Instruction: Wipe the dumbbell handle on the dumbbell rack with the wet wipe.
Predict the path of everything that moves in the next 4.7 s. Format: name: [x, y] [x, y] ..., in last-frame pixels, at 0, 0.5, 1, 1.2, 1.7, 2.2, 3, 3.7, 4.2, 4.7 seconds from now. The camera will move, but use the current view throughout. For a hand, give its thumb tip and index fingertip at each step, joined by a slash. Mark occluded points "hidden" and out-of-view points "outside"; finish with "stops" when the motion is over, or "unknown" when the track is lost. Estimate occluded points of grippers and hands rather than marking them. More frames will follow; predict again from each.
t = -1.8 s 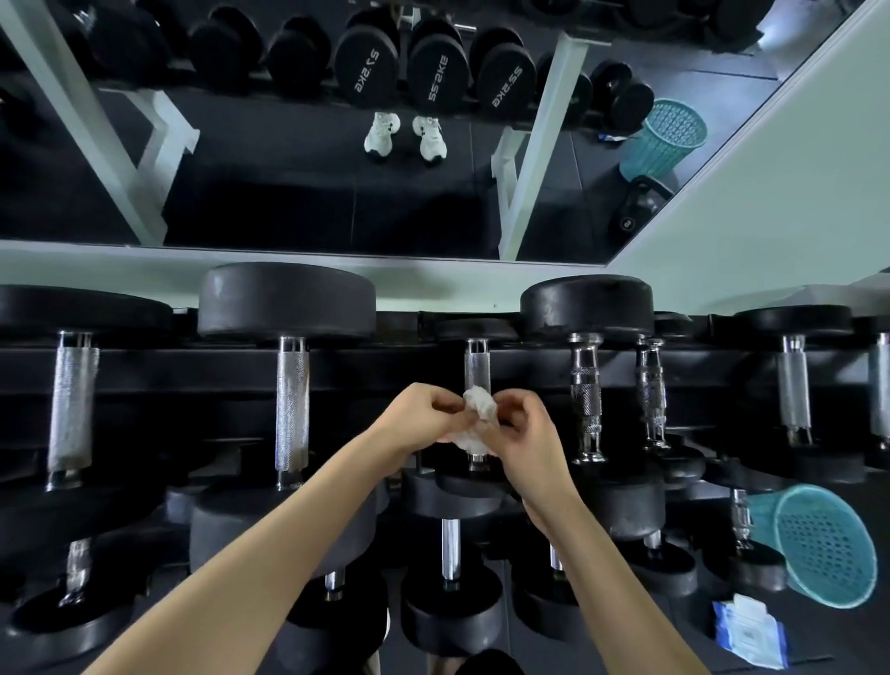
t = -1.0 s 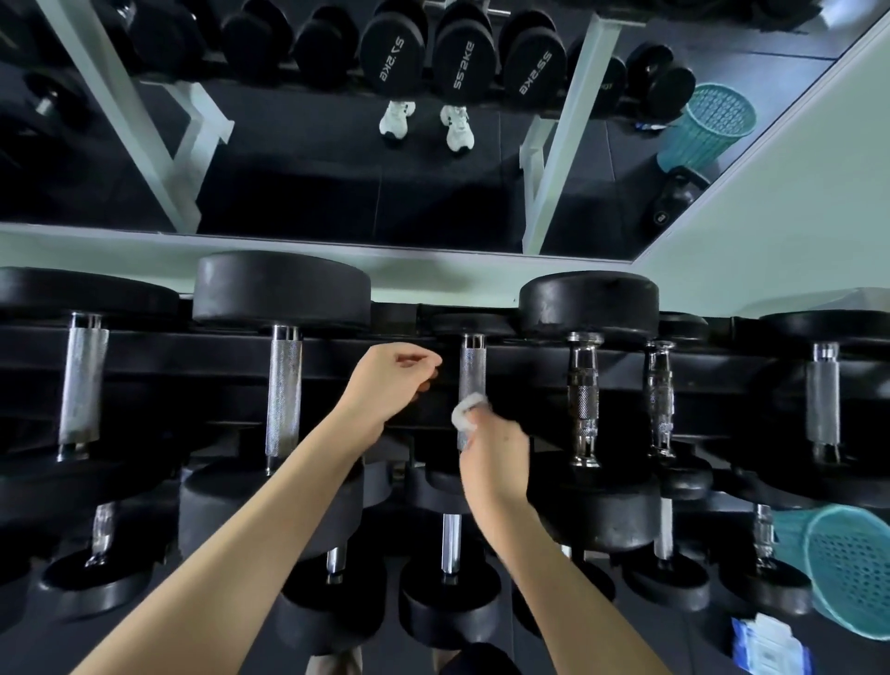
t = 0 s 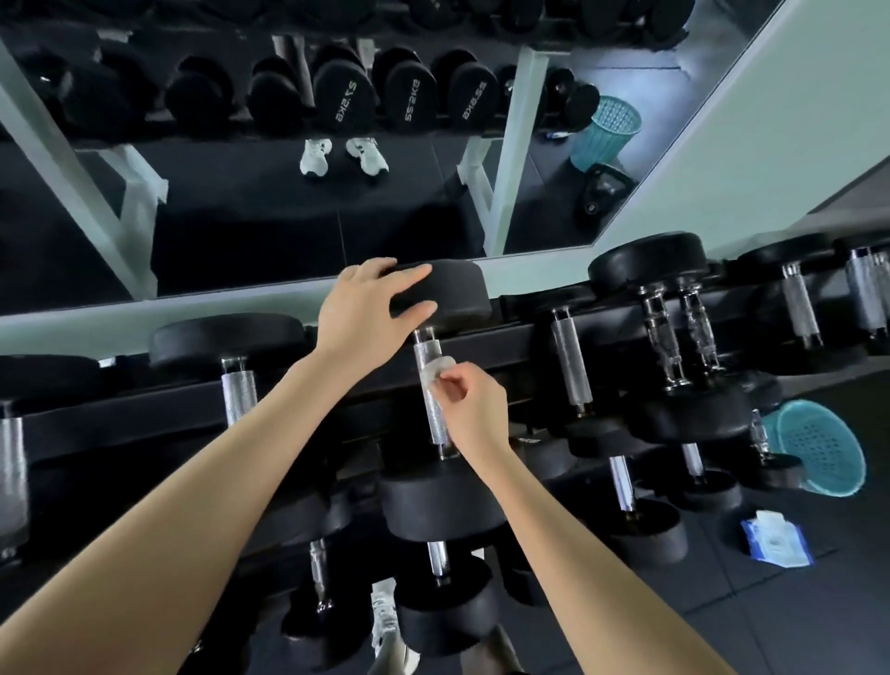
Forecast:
white wet wipe: [437, 370] [433, 345] [446, 381] [456, 428] [445, 429] [424, 389] [420, 376] [431, 379] [434, 377] [439, 410]
left hand: [430, 300]/[426, 263] [426, 291]/[431, 262] [422, 292]/[428, 262] [422, 294]/[428, 261] [423, 294]/[429, 263] [427, 396]/[421, 393] [417, 345]/[431, 349] [431, 356]/[438, 373] [431, 350]/[436, 371] [438, 380]/[430, 407]
right hand: [434, 378]/[438, 381] [426, 344]/[432, 367] [428, 376]/[432, 372] [442, 431]/[444, 425] [444, 445]/[456, 438] [418, 405]/[432, 376] [423, 347]/[434, 353] [477, 357]/[483, 367] [483, 369]/[476, 391] [488, 369]/[482, 400]

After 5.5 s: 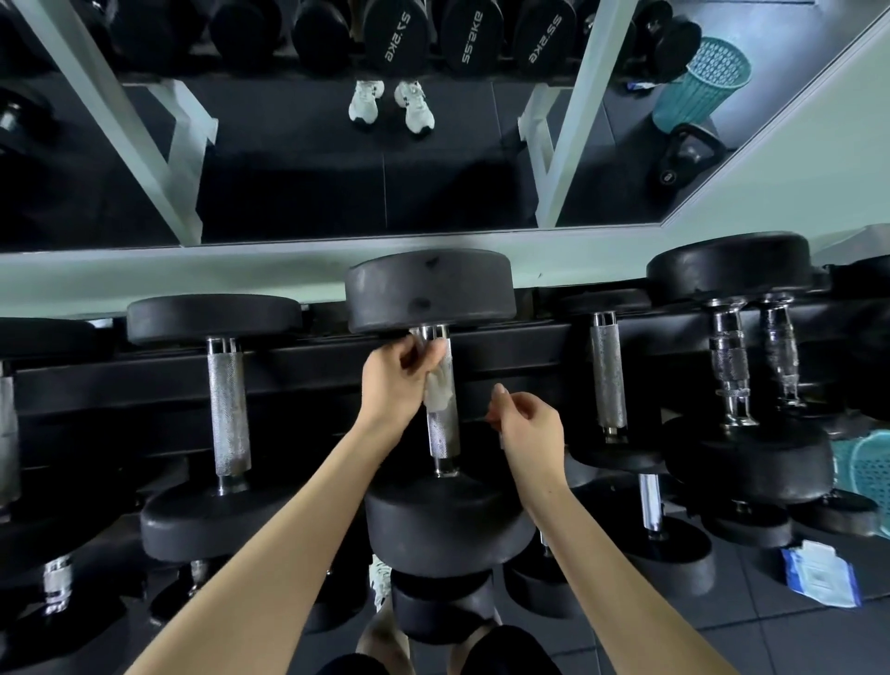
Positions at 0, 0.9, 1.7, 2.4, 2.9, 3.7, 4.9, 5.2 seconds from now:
white wet wipe: [432, 369] [442, 351] [441, 446] [276, 446] [167, 479] [253, 406] [228, 365] [244, 449]
left hand: [443, 333]/[424, 371] [443, 329]/[435, 358] [461, 441]/[420, 456] [310, 449]/[287, 430] [157, 494]/[166, 450] [171, 308]/[185, 281] stops
right hand: [498, 384]/[489, 410] [487, 393]/[481, 411] [480, 398]/[475, 415] [237, 506]/[264, 420] [139, 485]/[157, 450] [234, 400]/[252, 389] [214, 352]/[223, 349] [230, 444]/[239, 446]

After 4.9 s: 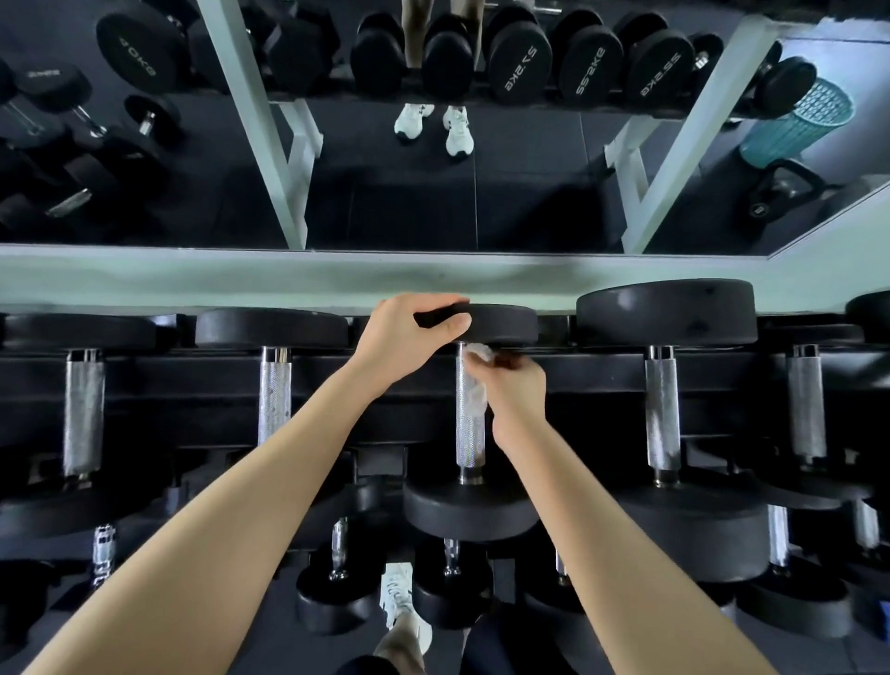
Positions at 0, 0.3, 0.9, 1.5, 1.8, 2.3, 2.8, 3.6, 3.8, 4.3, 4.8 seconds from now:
white wet wipe: [477, 367] [488, 445] [485, 404] [481, 455] [481, 370] [484, 374] [502, 451] [460, 445] [460, 441] [469, 436] [469, 400]
left hand: [466, 316]/[468, 295] [465, 315]/[469, 296] [466, 314]/[468, 296] [466, 316]/[469, 299] [466, 314]/[469, 299] [466, 316]/[470, 297] [461, 318]/[463, 299] [446, 410]/[450, 430] [471, 421]/[469, 435] [472, 403]/[472, 424] [469, 395]/[457, 368]
right hand: [466, 355]/[471, 353] [474, 439]/[481, 442] [491, 370]/[481, 390] [473, 462]/[473, 439] [467, 359]/[473, 357] [466, 378]/[474, 364] [487, 458]/[499, 471] [476, 420]/[475, 417] [477, 425]/[472, 411] [477, 421]/[487, 429] [496, 422]/[491, 430]

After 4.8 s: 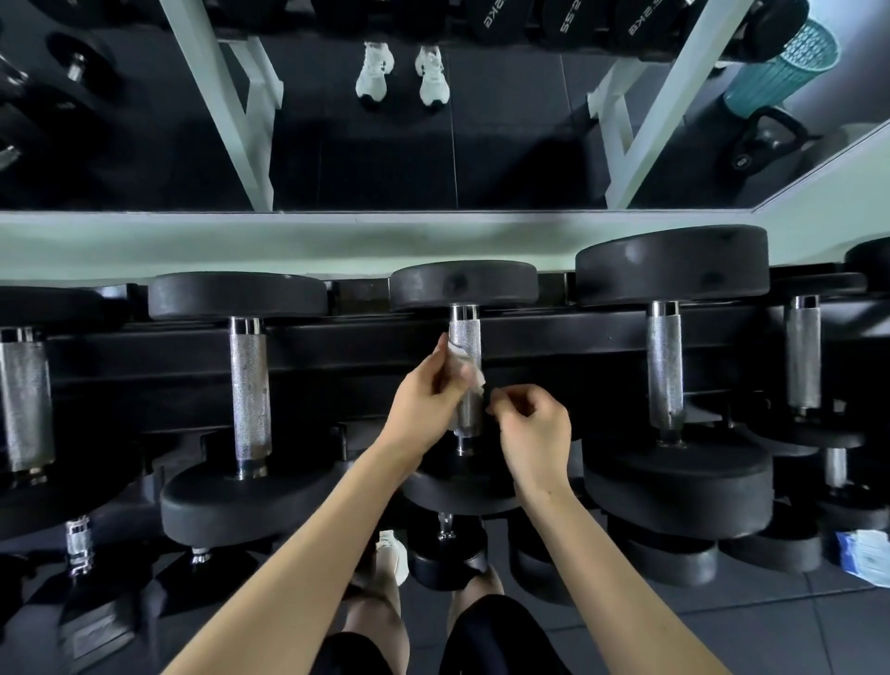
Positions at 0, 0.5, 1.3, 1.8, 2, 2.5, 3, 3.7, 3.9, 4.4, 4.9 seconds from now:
white wet wipe: [466, 367] [459, 334] [461, 391] [457, 422] [459, 426] [444, 422] [439, 457] [260, 431] [233, 355] [265, 372] [262, 348]
left hand: [466, 361]/[450, 334] [465, 316]/[467, 330] [481, 382]/[461, 397] [481, 426]/[445, 431] [484, 433]/[441, 434] [458, 403]/[437, 404] [446, 434]/[456, 419] [187, 406]/[201, 404] [180, 333]/[177, 295] [210, 305]/[211, 261] [208, 304]/[211, 262]
right hand: [495, 389]/[490, 397] [503, 390]/[496, 398] [501, 388]/[496, 395] [501, 390]/[494, 394] [499, 392]/[491, 395] [448, 431]/[455, 386] [453, 431]/[445, 431] [276, 421]/[260, 451] [243, 361]/[223, 386] [261, 364]/[265, 371] [258, 344]/[255, 370]

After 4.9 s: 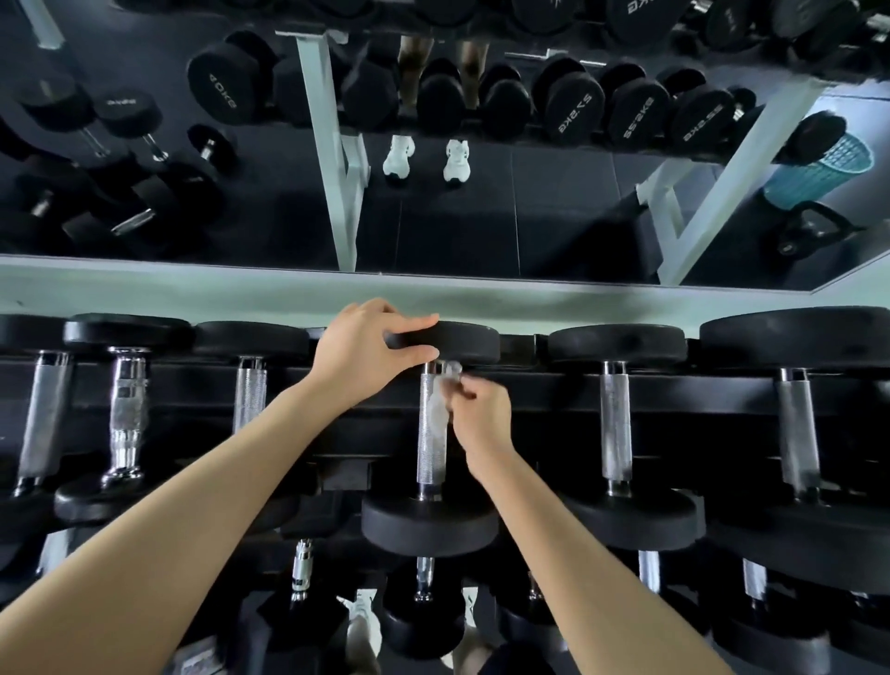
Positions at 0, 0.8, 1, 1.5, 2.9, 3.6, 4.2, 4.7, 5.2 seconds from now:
white wet wipe: [444, 387] [436, 440] [431, 465] [440, 470] [426, 412] [433, 381] [434, 383] [435, 390] [434, 382]
left hand: [436, 346]/[436, 314] [437, 341]/[438, 309] [436, 341]/[437, 308] [437, 342]/[437, 306] [423, 395]/[430, 409] [438, 360]/[445, 376] [436, 364]/[441, 379] [442, 389]/[448, 395] [443, 376]/[442, 379]
right hand: [441, 383]/[437, 406] [424, 431]/[430, 435] [424, 468]/[455, 472] [420, 497]/[451, 490] [436, 435]/[441, 428] [444, 425]/[441, 422] stops

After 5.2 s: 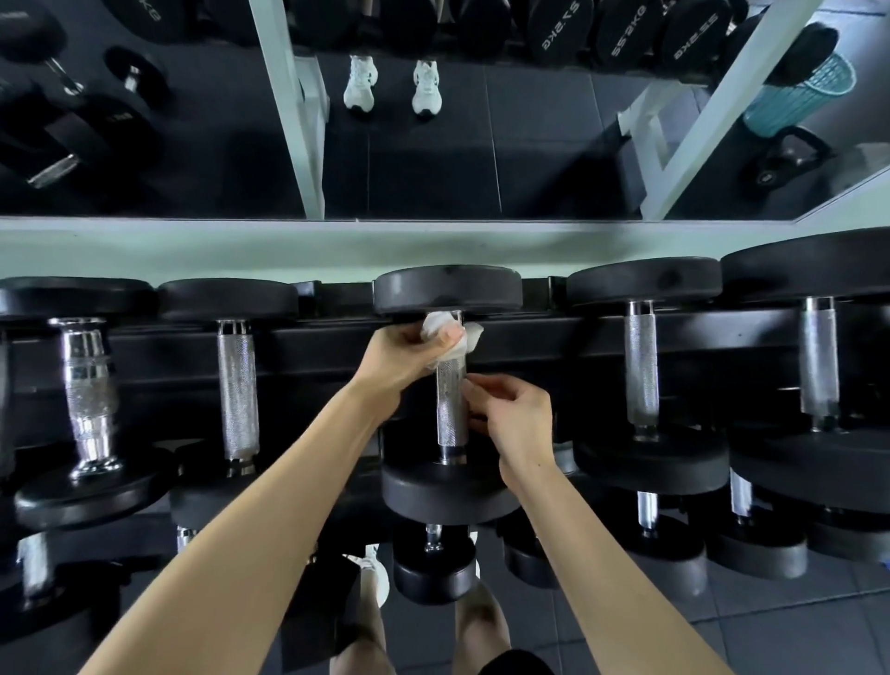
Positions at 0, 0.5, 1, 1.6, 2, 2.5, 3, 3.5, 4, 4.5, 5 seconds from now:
white wet wipe: [451, 335] [452, 361] [454, 391] [451, 336] [455, 363] [457, 415] [404, 410] [200, 500] [68, 532] [257, 388] [260, 418]
left hand: [461, 328]/[458, 332] [466, 360]/[450, 378] [468, 369]/[461, 385] [460, 314]/[451, 323] [484, 366]/[466, 371] [462, 417]/[438, 436] [413, 430]/[398, 437] [205, 589]/[241, 526] [73, 590]/[97, 515] [141, 370]/[163, 345] [219, 301]/[236, 252]
right hand: [459, 383]/[461, 380] [446, 433]/[452, 417] [516, 398]/[480, 424] [506, 412]/[480, 455] [503, 411]/[477, 453] [504, 420]/[479, 455] [518, 401]/[507, 417] [202, 524]/[220, 480] [60, 548]/[102, 493] [282, 390]/[257, 373] [252, 423]/[247, 444]

